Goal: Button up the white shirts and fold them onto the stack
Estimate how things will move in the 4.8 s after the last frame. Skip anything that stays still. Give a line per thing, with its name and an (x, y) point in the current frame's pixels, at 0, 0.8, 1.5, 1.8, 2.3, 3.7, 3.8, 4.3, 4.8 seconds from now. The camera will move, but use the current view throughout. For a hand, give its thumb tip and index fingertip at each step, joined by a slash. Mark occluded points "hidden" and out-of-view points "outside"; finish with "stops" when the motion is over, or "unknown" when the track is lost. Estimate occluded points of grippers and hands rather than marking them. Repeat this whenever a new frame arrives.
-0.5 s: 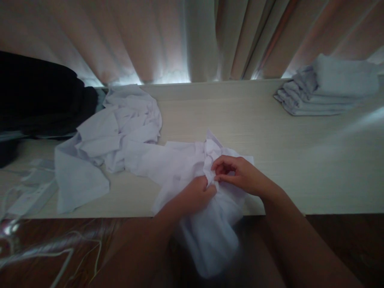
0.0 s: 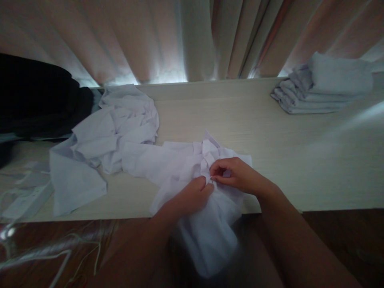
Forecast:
left hand: (212, 183)/(207, 192) (214, 180)/(213, 190) (212, 180)/(211, 190) (211, 179)/(213, 188) (209, 176)/(210, 181) (208, 169)/(207, 176) (208, 169)/(208, 178) (204, 169)/(208, 177) (205, 170)/(206, 181)
right hand: (213, 178)/(213, 179) (218, 181)/(211, 174) (220, 181)/(212, 176) (221, 181)/(211, 176) (218, 178)/(211, 175) (213, 170)/(208, 169) (213, 170)/(208, 169) (213, 173)/(207, 170) (215, 173)/(209, 171)

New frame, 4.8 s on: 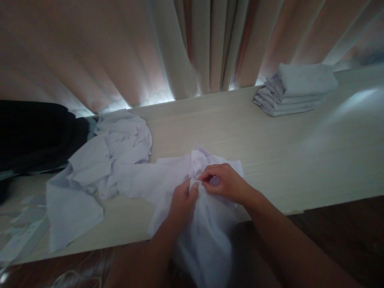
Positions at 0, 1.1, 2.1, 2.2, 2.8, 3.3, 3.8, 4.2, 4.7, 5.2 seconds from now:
white button-up shirt: (199, 207) (198, 207) (198, 208) (197, 208) (194, 206) (195, 210) (187, 145) (191, 177) (191, 178) (194, 178)
left hand: (196, 183)/(198, 194) (199, 181)/(199, 175) (198, 183)/(198, 186) (196, 181)/(198, 182) (188, 175)/(190, 178) (184, 198)/(184, 199) (160, 94)/(150, 100) (168, 176)/(171, 169) (177, 166)/(178, 172) (184, 172)/(182, 176)
right hand: (205, 184)/(199, 183) (202, 182)/(203, 181) (203, 179)/(209, 185) (204, 179)/(210, 186) (201, 200)/(213, 197) (215, 164)/(212, 170) unknown

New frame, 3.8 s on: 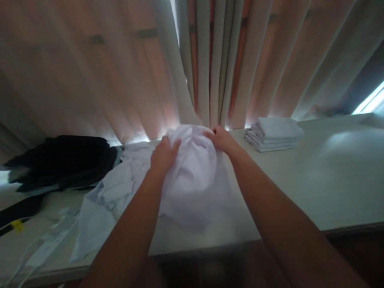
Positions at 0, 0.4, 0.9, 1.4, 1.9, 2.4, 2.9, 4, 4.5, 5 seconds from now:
white button-up shirt: (192, 172) (193, 199) (193, 200) (196, 201) (196, 200) (196, 199) (193, 199) stops
left hand: (178, 142)/(172, 143) (175, 197)/(178, 191) (182, 189)/(183, 195) (188, 195)/(186, 199) (188, 189)/(184, 198) (185, 185)/(183, 191) (189, 192)/(187, 194) (191, 194)/(191, 196) (193, 194)/(194, 195) (191, 194)/(194, 197)

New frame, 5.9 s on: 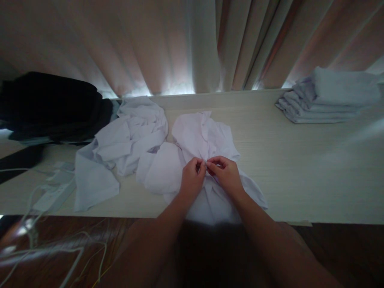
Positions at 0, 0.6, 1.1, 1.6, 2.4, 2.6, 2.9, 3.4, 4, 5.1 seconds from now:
left hand: (204, 163)/(206, 167) (209, 167)/(209, 167) (209, 171)/(207, 172) (206, 171)/(206, 173) (204, 168)/(203, 173) (204, 165)/(201, 171) (202, 165)/(202, 171) (204, 165)/(203, 168) (205, 166)/(199, 167) (199, 166)/(198, 167)
right hand: (207, 163)/(208, 164) (210, 163)/(212, 164) (210, 166)/(212, 166) (209, 166)/(210, 167) (208, 165)/(209, 165) (206, 166)/(208, 163) (206, 166)/(207, 164) (207, 166)/(207, 167) (208, 168)/(209, 170) (219, 161)/(220, 165)

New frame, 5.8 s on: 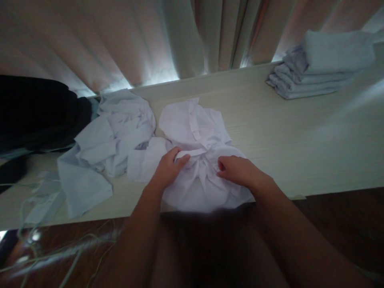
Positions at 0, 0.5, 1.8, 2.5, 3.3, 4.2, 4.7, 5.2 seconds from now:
left hand: (185, 156)/(185, 158) (188, 156)/(188, 159) (197, 162)/(196, 159) (199, 165)/(192, 166) (193, 162)/(191, 169) (195, 161)/(193, 167) (196, 163)/(197, 166) (194, 163)/(200, 170)
right hand: (221, 173)/(223, 171) (214, 170)/(217, 167) (207, 164)/(210, 166) (200, 165)/(202, 166) (200, 165)/(203, 166) (199, 165)/(197, 160) stops

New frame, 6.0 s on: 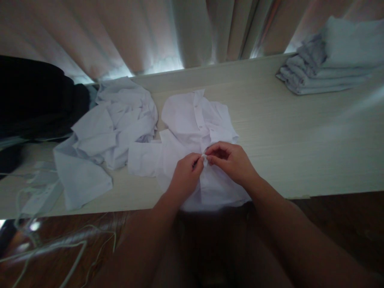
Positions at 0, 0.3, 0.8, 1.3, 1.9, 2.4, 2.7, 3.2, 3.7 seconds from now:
left hand: (204, 158)/(207, 165) (207, 160)/(209, 164) (206, 162)/(208, 166) (208, 164)/(207, 168) (208, 165)/(207, 170) (207, 161)/(207, 166) (204, 159)/(205, 163) (202, 158)/(202, 166) (201, 155)/(200, 157)
right hand: (208, 158)/(206, 154) (208, 157)/(208, 154) (209, 158)/(209, 155) (208, 160)/(208, 158) (210, 160)/(210, 160) (212, 157)/(213, 157) (209, 157)/(211, 157) (207, 159)/(210, 157) (207, 158)/(209, 164)

